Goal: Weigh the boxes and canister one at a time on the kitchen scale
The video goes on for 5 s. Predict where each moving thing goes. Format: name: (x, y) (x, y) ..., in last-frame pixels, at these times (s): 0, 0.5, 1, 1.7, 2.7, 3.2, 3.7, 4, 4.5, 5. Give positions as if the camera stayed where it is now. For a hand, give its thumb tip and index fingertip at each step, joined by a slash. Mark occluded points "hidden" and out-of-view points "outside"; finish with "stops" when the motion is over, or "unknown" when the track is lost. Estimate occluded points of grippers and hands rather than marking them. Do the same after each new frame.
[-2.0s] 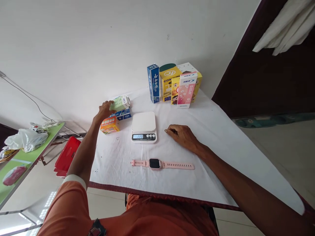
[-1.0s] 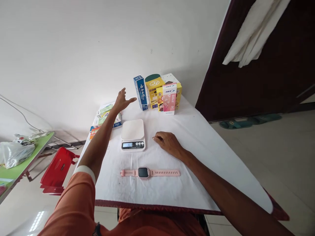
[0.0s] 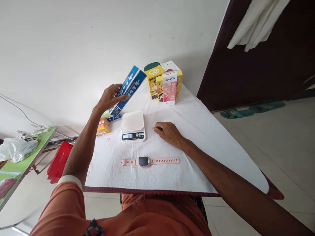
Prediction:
blue toothpaste box: (128, 89) (130, 116) (131, 118) (131, 118) (124, 106) (106, 105) (108, 102) (103, 106) stops
pink and white box: (169, 88) (169, 88) (169, 88) (169, 88) (169, 88) (169, 88) (169, 88) (169, 88) (167, 85) (135, 91)
left hand: (127, 99)/(125, 89) (131, 121)/(131, 113) (122, 117)/(118, 107) (107, 129)/(104, 122) (117, 114)/(116, 106) (104, 109)/(103, 105) (114, 103)/(110, 97) (154, 91)/(146, 87) (177, 83)/(164, 78) (140, 89)/(134, 82)

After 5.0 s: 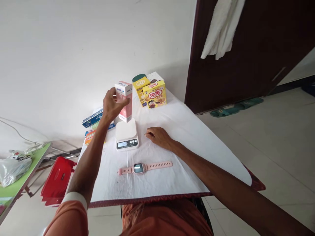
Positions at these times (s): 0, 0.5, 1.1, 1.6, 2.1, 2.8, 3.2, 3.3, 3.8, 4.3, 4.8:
pink and white box: (125, 102) (127, 126) (128, 129) (128, 129) (126, 132) (115, 131) (91, 126) (91, 126) (85, 129) stops
left hand: (129, 100)/(123, 94) (129, 129)/(132, 119) (116, 125)/(113, 118) (108, 133)/(109, 126) (122, 135)/(117, 127) (117, 132)/(115, 126) (98, 126)/(94, 121) (98, 126)/(95, 121) (117, 117)/(113, 107) (159, 100)/(156, 85) (157, 95)/(151, 89)
right hand: (146, 135)/(151, 138) (146, 135)/(150, 138) (145, 136)/(149, 139) (146, 129)/(150, 130) (147, 132)/(150, 133) (147, 131)/(150, 133) (147, 131)/(150, 133) (147, 131)/(150, 133) (148, 129)/(150, 131) stops

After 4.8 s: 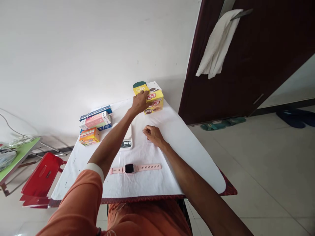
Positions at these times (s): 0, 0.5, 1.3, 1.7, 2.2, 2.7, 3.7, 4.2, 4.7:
yellow snack box with red logo: (154, 102) (116, 118) (116, 122) (116, 122) (107, 120) (87, 141) (97, 130) (99, 132) (99, 132)
left hand: (154, 102)/(149, 96) (115, 116)/(113, 110) (111, 122)/(106, 108) (105, 122)/(97, 107) (104, 119)/(100, 114) (85, 139)/(77, 137) (100, 132)/(86, 126) (114, 145)/(110, 136) (113, 135)/(115, 133)
right hand: (144, 131)/(145, 134) (144, 132)/(144, 134) (143, 132)/(144, 134) (143, 132)/(144, 134) (143, 132)/(144, 134) (143, 132)/(144, 135) (142, 133)/(144, 135) (142, 134)/(145, 137) (139, 113)/(146, 107)

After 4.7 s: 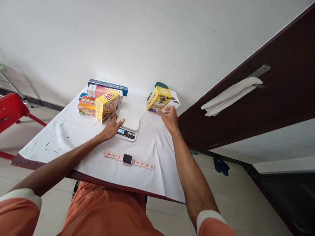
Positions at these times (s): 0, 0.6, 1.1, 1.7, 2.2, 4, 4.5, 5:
yellow WATER box: (159, 100) (158, 100) (155, 100) (140, 108) (140, 111) (127, 101) (81, 118) (79, 112)
right hand: (156, 110)/(164, 108) (154, 100)/(167, 93) (156, 96)/(173, 85) (138, 106)/(156, 94) (148, 112)/(164, 102) (133, 105)/(137, 93) (79, 123)/(94, 105) unknown

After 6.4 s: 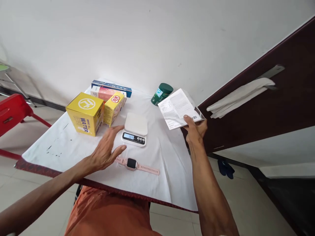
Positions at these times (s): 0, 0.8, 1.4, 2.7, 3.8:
white box with dark picture: (180, 109) (144, 117) (145, 117) (151, 88) (135, 90)
left hand: (120, 143)/(121, 126) (124, 121)/(122, 115) (122, 120)/(122, 116) (123, 122)/(122, 118) (123, 121)/(122, 119)
right hand: (181, 116)/(190, 113) (151, 124)/(157, 113) (177, 122)/(165, 123) (148, 93)/(159, 90) (158, 90)/(175, 90)

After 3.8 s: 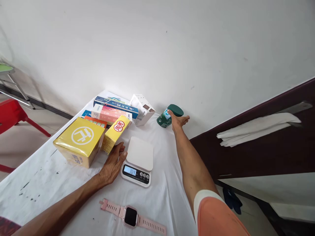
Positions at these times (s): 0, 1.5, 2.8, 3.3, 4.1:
dark green canister: (169, 116) (149, 145) (149, 139) (149, 139) (150, 126)
right hand: (167, 111)/(186, 114) (147, 149)/(161, 130) (169, 159)/(166, 154) (146, 142)/(162, 127) (147, 123)/(162, 117)

